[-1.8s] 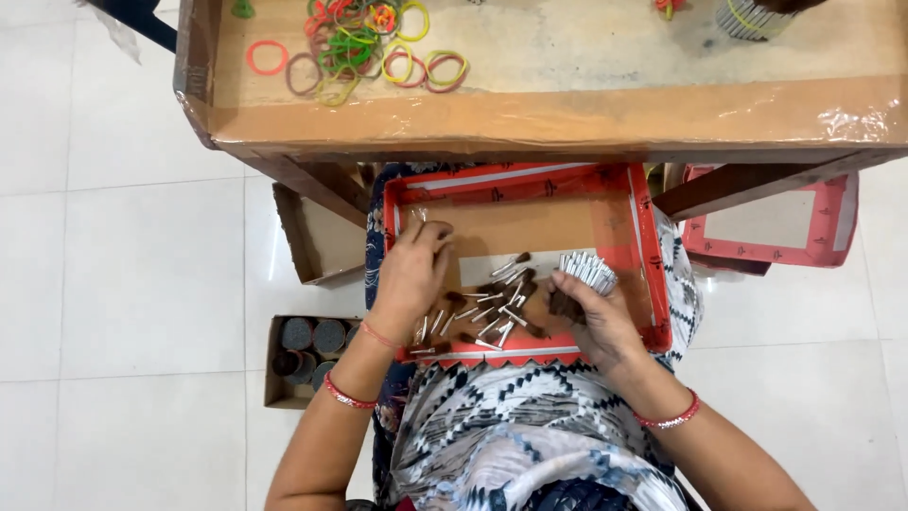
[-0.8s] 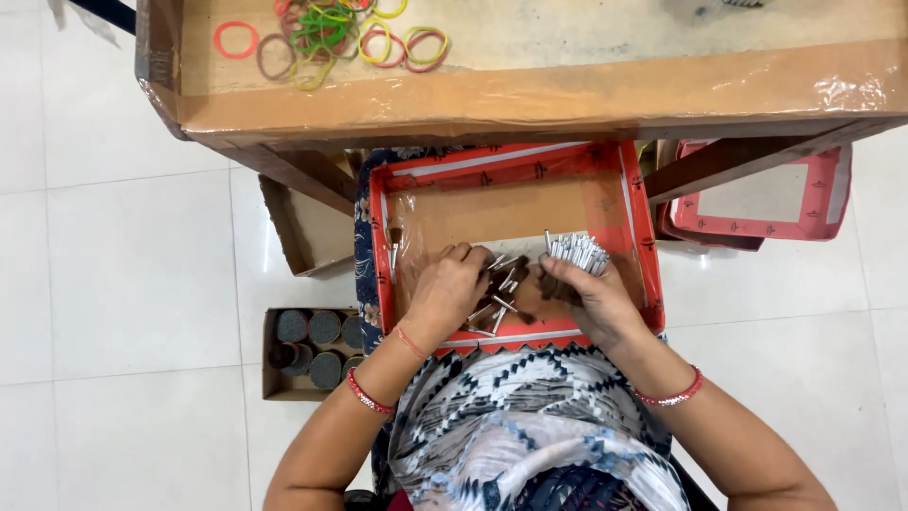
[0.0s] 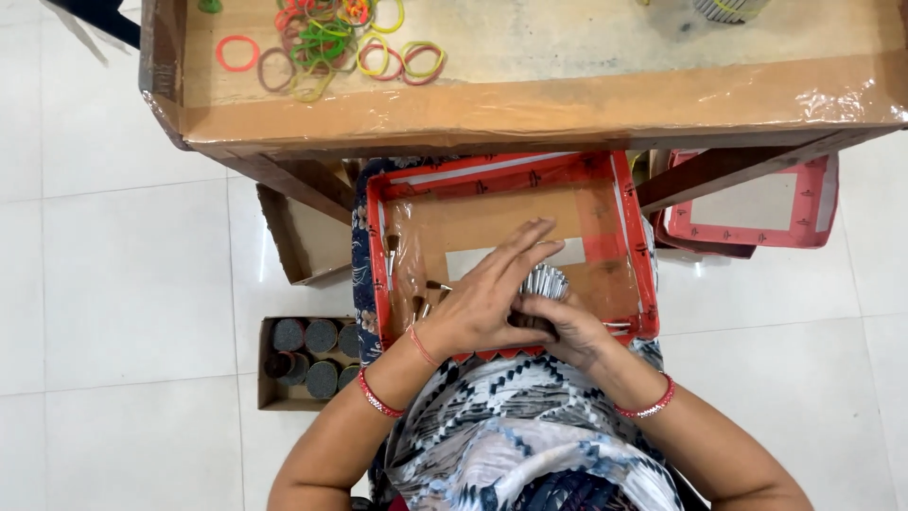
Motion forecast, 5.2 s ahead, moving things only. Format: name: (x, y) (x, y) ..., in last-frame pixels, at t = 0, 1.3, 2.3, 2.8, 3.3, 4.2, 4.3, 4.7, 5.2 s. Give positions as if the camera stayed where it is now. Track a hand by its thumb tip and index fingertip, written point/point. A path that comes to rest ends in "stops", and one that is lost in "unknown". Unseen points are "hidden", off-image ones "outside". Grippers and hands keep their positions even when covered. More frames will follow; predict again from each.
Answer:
bundle of brown brush heads: (541, 291) (523, 283) (549, 272) (546, 283) (528, 278) (549, 267) (550, 266) (584, 254) (551, 274)
left hand: (544, 334)/(556, 247) (451, 292)/(453, 274) (459, 297)/(458, 277) (474, 291)/(478, 269) (523, 318)/(505, 253) (499, 288)/(504, 271) (510, 277)/(510, 258) (509, 268)/(506, 247) (519, 299)/(529, 277)
right hand: (525, 300)/(513, 282) (501, 291)/(499, 286) (533, 282)/(529, 275) (532, 292)/(527, 283) (523, 285)/(509, 279) (525, 286)/(525, 268) (526, 289)/(521, 275) (564, 259)/(561, 249) (546, 273)/(536, 271)

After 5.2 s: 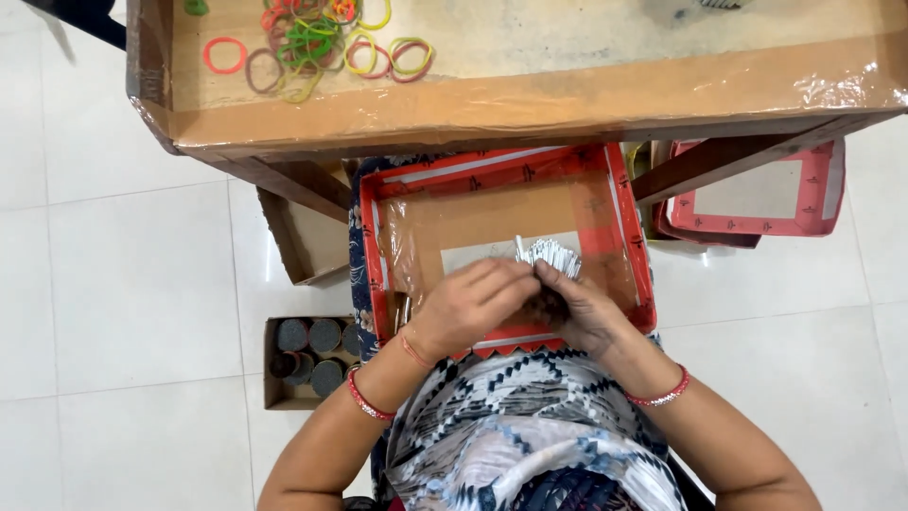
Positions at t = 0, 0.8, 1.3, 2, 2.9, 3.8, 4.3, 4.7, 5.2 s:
bundle of brown brush heads: (548, 270) (539, 310) (527, 284) (512, 280) (530, 278) (523, 299) (562, 265) (540, 274) (558, 266)
left hand: (515, 296)/(525, 274) (540, 353)/(558, 289) (403, 298)/(403, 279) (444, 306)/(441, 284) (438, 341)/(438, 319) (526, 345)/(531, 249) (491, 304)/(491, 259) (478, 296)/(482, 274) (477, 285)/(477, 267)
right hand: (544, 269)/(534, 267) (522, 320)/(510, 295) (511, 296)/(504, 295) (489, 296)/(484, 289) (514, 292)/(510, 287) (503, 315)/(495, 293) (540, 281)/(535, 263) (513, 287)/(513, 275) (536, 277)/(535, 267)

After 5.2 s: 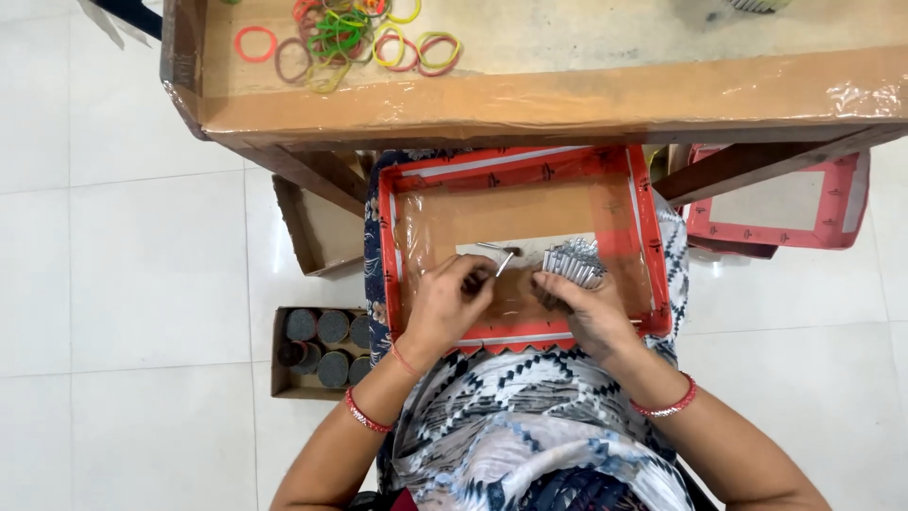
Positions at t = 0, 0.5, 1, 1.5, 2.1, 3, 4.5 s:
bundle of brown brush heads: (570, 268) (595, 254) (646, 215) (606, 241) (562, 267) (550, 281) (540, 290)
left hand: (489, 284)/(489, 266) (513, 259)/(528, 239) (585, 309)/(593, 292) (568, 272)/(576, 230) (561, 321)/(585, 228) (548, 318)/(587, 255) (543, 326)/(573, 266)
right hand: (548, 278)/(547, 268) (574, 260)/(574, 251) (619, 226)/(620, 218) (575, 257)/(576, 236) (534, 286)/(527, 257) (529, 288)/(517, 276) (519, 302)/(508, 269)

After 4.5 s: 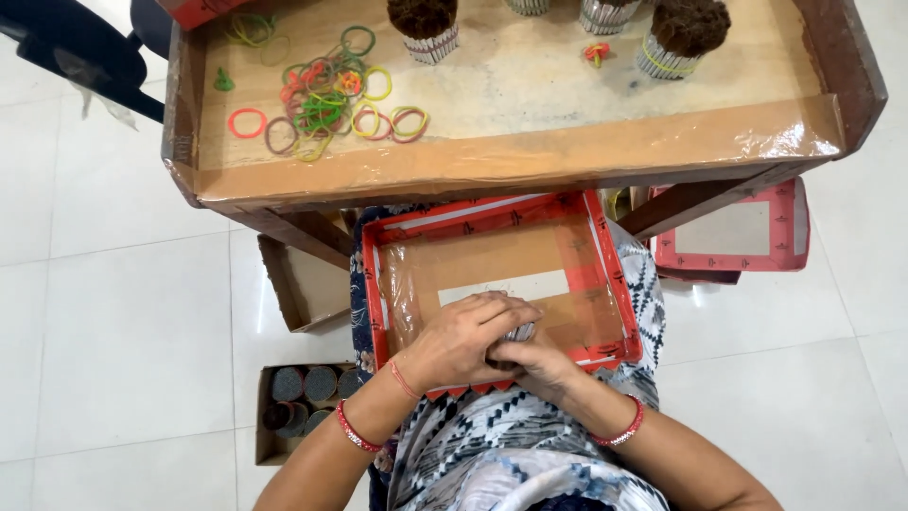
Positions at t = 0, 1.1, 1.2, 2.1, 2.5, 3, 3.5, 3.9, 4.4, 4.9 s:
bundle of brown brush heads: (514, 338) (542, 282) (545, 266) (513, 274) (498, 298) (514, 288) (534, 259) (503, 96) (537, 103) (519, 64)
thin dark green rubber band: hidden hidden hidden (462, 300) (502, 301) hidden hidden hidden hidden hidden
left hand: (517, 371)/(538, 313) (353, 84)/(358, 64) (349, 85)/(352, 66) (415, 301)/(421, 303) (514, 344)/(485, 254) (487, 320)/(476, 277) (549, 322)/(553, 219) (516, 126)/(500, 55) outside (553, 86)/(545, 35)
right hand: (497, 351)/(485, 321) (512, 307)/(512, 283) (511, 290)/(514, 260) (493, 309)/(490, 275) (499, 321)/(505, 260) (491, 313)/(508, 268) (515, 285)/(529, 207) (539, 92)/(527, 48) (587, 76)/(604, 15) (584, 94)/(582, 71)

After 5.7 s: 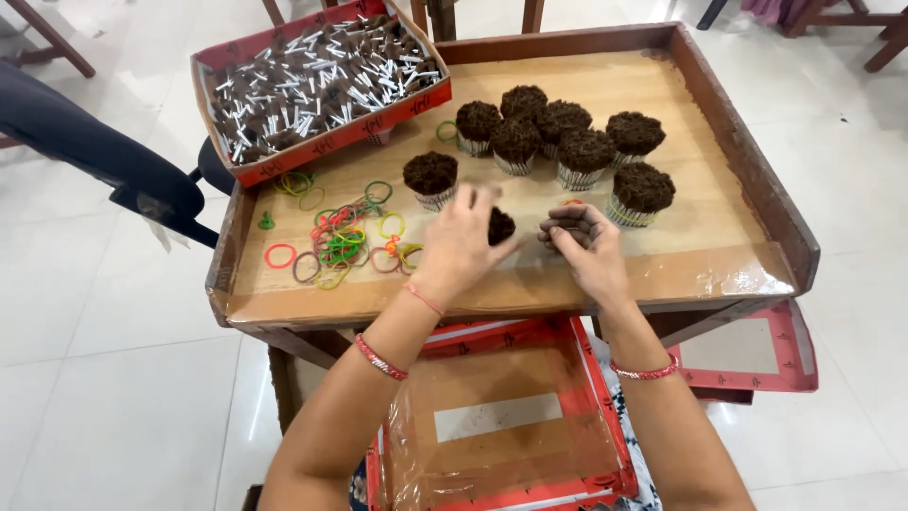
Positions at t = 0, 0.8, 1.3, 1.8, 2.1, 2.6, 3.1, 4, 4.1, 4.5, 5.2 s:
bundle of brown brush heads: (495, 229) (476, 235) (475, 223) (478, 232) (479, 233) (487, 234) (465, 194) (479, 232) (488, 229) (488, 229) (481, 221)
single brush head with silver ferrule: hidden (506, 212) (532, 205) (528, 252) (492, 244) hidden hidden hidden hidden hidden hidden
left hand: (519, 228)/(499, 192) (489, 251)/(492, 196) (513, 225)/(496, 172) (504, 236)/(496, 213) (487, 213)/(483, 214) (485, 212)/(481, 214) (491, 210)/(484, 173) (482, 260)/(498, 194) (507, 249)/(501, 180) (514, 203)/(504, 185) (489, 246)/(485, 203)
right hand: (555, 228)/(554, 213) (535, 219)/(537, 199) (544, 214)/(545, 207) (523, 254)/(526, 244) (500, 252)/(494, 243) (490, 244)/(495, 223) (550, 244)/(559, 235) (554, 246)/(564, 237) (555, 245)/(564, 237) stops

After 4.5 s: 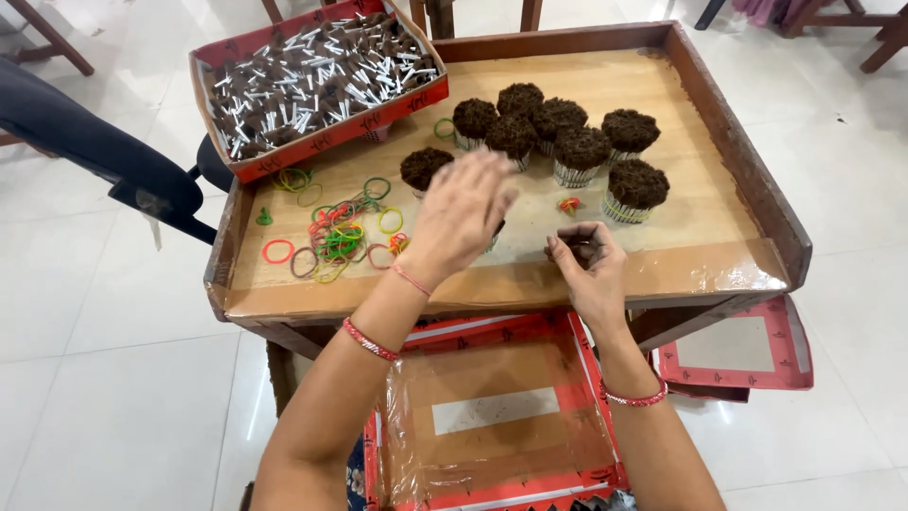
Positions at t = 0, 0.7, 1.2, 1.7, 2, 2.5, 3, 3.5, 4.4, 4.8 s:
bundle of brown brush heads: (492, 231) (481, 220) (533, 177) stops
shallow red cardboard tray with white label: (495, 412) (495, 412) (495, 412) (452, 413) (487, 436) (661, 399) (800, 370) (646, 351) stops
red cardboard box full of brush heads: (319, 85) (319, 85) (319, 85) (319, 85) (319, 85) (319, 85) (319, 85) (319, 85) (266, 120) (403, 402)
left hand: (513, 202)/(503, 185) (488, 245)/(485, 203) (546, 239)/(527, 173) (331, 473)/(311, 448) (327, 473)/(338, 461) (413, 487)/(419, 461) (449, 484)/(454, 452) (196, 199)/(176, 188) (144, 225)/(145, 200) (212, 509)/(208, 467)
right hand: (553, 242)/(562, 235) (558, 242)/(567, 235) (576, 311)/(583, 301) (564, 417)/(559, 399) (625, 444)/(621, 435) unknown

